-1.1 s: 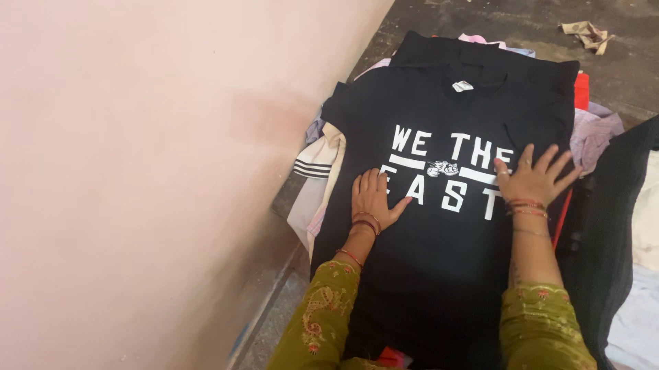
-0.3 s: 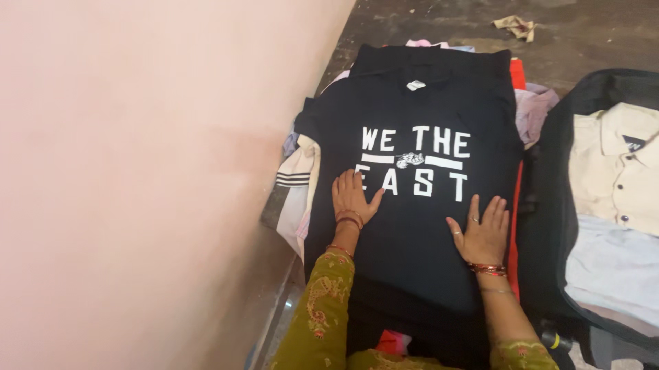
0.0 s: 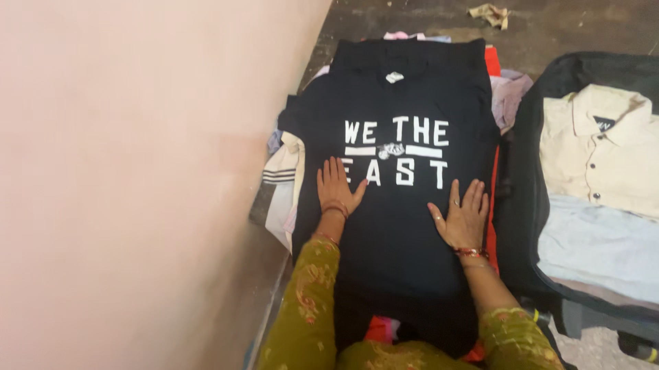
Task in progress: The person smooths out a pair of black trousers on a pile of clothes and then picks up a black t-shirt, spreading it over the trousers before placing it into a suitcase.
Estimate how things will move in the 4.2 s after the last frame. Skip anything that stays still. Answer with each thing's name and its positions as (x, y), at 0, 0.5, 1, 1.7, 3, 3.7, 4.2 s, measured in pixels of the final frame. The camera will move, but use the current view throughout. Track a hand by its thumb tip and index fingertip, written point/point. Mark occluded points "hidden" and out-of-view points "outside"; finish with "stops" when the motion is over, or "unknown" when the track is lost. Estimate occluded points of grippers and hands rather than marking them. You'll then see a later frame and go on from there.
black t-shirt with white lettering: (391, 177) (384, 184) (374, 189) (383, 184) (382, 186) (386, 184) (386, 181)
left hand: (367, 179)/(336, 157) (317, 127)/(296, 134) (287, 120)/(281, 130) (286, 100)/(290, 109) (317, 126)/(302, 125) (388, 94)/(382, 89) (502, 98)/(502, 95)

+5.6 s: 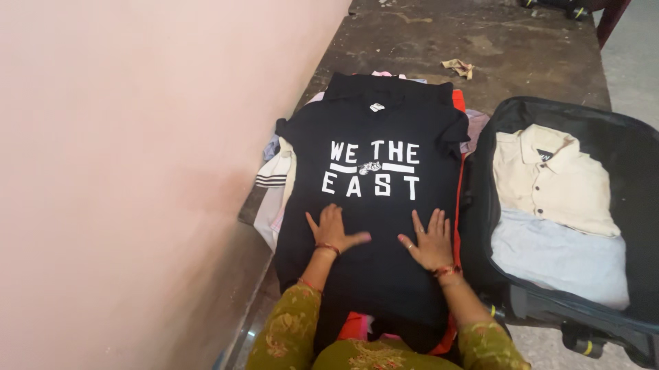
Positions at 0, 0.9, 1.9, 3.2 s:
black t-shirt with white lettering: (369, 191) (375, 179) (375, 191) (375, 191)
pale blue garment: (560, 257) (560, 257) (560, 257) (595, 231)
left hand: (370, 240)/(335, 205) (357, 192)/(322, 170) (404, 240)/(364, 204) (401, 247)/(377, 209)
right hand: (399, 239)/(416, 210) (424, 136)/(449, 118) (492, 215)/(501, 200) (635, 187)/(622, 191)

